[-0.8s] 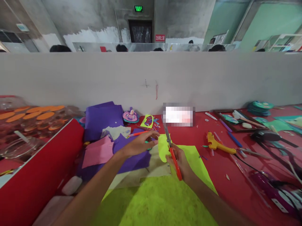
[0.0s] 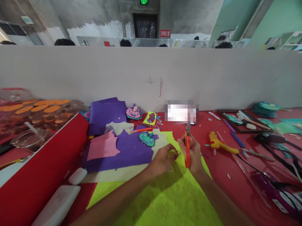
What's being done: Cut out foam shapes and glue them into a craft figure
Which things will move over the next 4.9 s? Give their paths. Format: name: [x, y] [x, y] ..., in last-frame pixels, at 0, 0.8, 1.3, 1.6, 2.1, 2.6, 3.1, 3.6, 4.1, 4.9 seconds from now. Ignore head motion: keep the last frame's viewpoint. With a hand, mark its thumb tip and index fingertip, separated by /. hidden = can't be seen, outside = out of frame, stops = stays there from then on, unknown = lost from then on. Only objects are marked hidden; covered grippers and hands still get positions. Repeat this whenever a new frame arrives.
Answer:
scissors with red and yellow handles: [188, 138] [167, 139] [172, 144] [172, 147] [175, 146] [167, 144] stops
rounded yellow foam cutout: [176, 151] [167, 162] stops
teal layered foam figure: [147, 139] [145, 141] [142, 140] [143, 139] [143, 141] [144, 142] [143, 142] [145, 137] [140, 138] [140, 138]
orange pen: [143, 130] [143, 130] [143, 130] [143, 130] [143, 130] [140, 131] [157, 127] [156, 126] [151, 126] [152, 125]
left hand: [178, 154]/[175, 152] [143, 139]/[143, 138] [140, 139]/[140, 138] [140, 137]/[141, 137] [142, 138]/[142, 140] [143, 140]/[143, 139] [148, 145]/[148, 138] [147, 144]/[149, 141] [147, 148]/[151, 144] [147, 148]/[151, 144]
right hand: [177, 138]/[183, 142] [168, 146]/[173, 143] [175, 149]/[180, 147] [178, 154]/[181, 148] [184, 151]/[185, 148] [150, 130]/[147, 131] [155, 125]/[153, 129] [154, 124]/[153, 127] [148, 129]/[148, 131] [150, 128]/[150, 130]

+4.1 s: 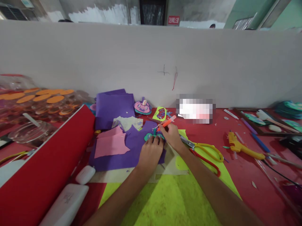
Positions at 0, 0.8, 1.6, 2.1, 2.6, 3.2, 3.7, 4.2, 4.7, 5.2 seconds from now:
orange pen: [167, 123] [167, 122] [164, 124] [165, 122] [166, 122] [166, 123] [166, 124] [164, 126] [159, 130] [159, 132]
left hand: [157, 145]/[161, 141] [158, 146]/[162, 142] [159, 146]/[162, 141] [159, 146]/[162, 142] [159, 146]/[162, 142] [160, 145]/[163, 141] [155, 141]/[162, 139] [153, 140]/[158, 130] [151, 140]/[155, 129] [152, 140]/[157, 132]
right hand: [160, 125]/[159, 127] [162, 124]/[161, 126] [158, 128]/[158, 129] [159, 126]/[160, 129] [162, 127]/[164, 131] [162, 129]/[165, 132] [164, 132]/[167, 134] [163, 134]/[166, 136] [158, 137]/[160, 140] [155, 138]/[155, 140]

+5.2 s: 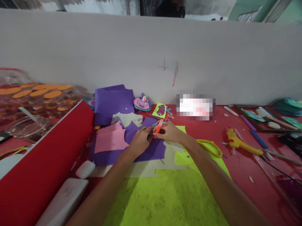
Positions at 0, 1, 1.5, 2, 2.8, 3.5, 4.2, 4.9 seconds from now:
teal layered foam figure: [153, 132] [150, 134] [150, 134] [149, 133] [148, 134] [147, 135] [148, 136] [153, 129]
orange pen: [159, 128] [156, 117] [157, 119] [154, 119] [150, 122] [147, 124] [147, 125] [157, 132]
left hand: [152, 136]/[156, 128] [163, 145]/[162, 139] [164, 145]/[162, 139] [164, 148]/[162, 139] [169, 155]/[161, 141] [168, 154]/[160, 143] [168, 152]/[160, 144] [147, 135]/[152, 125]
right hand: [155, 134]/[154, 136] [153, 122]/[153, 123] [154, 125]/[153, 125] [150, 124]/[152, 127] [145, 125]/[147, 129] [141, 128]/[145, 132] [143, 129]/[145, 132] [153, 135]/[151, 136]

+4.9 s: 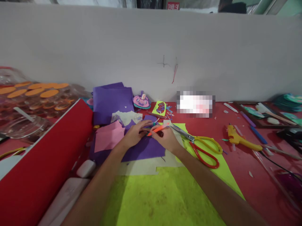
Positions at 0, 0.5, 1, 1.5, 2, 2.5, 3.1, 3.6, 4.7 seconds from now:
teal layered foam figure: [153, 127] [154, 127] [153, 131] [155, 131] [151, 122] [136, 116] [135, 116] stops
orange pen: [157, 130] [157, 130] [163, 127] [171, 124] [174, 122] [165, 125] [165, 125] [166, 124] [173, 124]
left hand: [147, 133]/[151, 123] [146, 134]/[152, 124] [146, 133]/[152, 124] [145, 133]/[156, 126] [145, 125]/[150, 118] [135, 122]/[139, 113] [138, 122]/[144, 117] [144, 123]/[147, 121] [142, 122]/[145, 124]
right hand: [153, 133]/[151, 134] [152, 134]/[149, 136] [158, 131]/[158, 134] [165, 126]/[164, 129] [166, 122]/[164, 124] [159, 127]/[158, 127] [159, 127]/[157, 128] [161, 127]/[159, 128] [166, 122]/[163, 122]

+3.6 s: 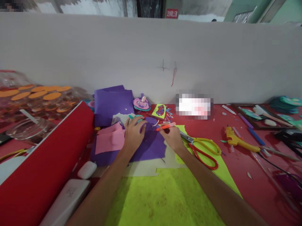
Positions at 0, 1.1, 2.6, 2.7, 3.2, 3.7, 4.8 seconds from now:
orange pen: [166, 126] [173, 125] [153, 124] [152, 120] [145, 116] stops
right hand: [161, 129]/[159, 130] [166, 124]/[163, 123] [162, 127]/[161, 116] [163, 127]/[161, 116] [171, 125]/[168, 123] [197, 146]/[201, 144] [204, 145]/[201, 138]

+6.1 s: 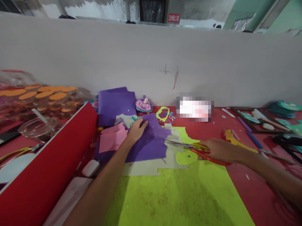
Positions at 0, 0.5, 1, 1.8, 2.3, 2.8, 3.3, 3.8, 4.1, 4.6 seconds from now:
scissors with red and yellow handles: [193, 147] [191, 146] [186, 146] [182, 144] [184, 145] [178, 145] [176, 144] [174, 145] [174, 144] [171, 144]
right hand: [196, 155]/[201, 153] [193, 154]/[196, 150] [188, 156]/[192, 149] [184, 155]/[187, 146] [185, 155]/[189, 148] [179, 154]/[184, 146] [177, 154]/[182, 146] [176, 151]/[180, 144] [176, 153]/[180, 145] [173, 153]/[179, 147]

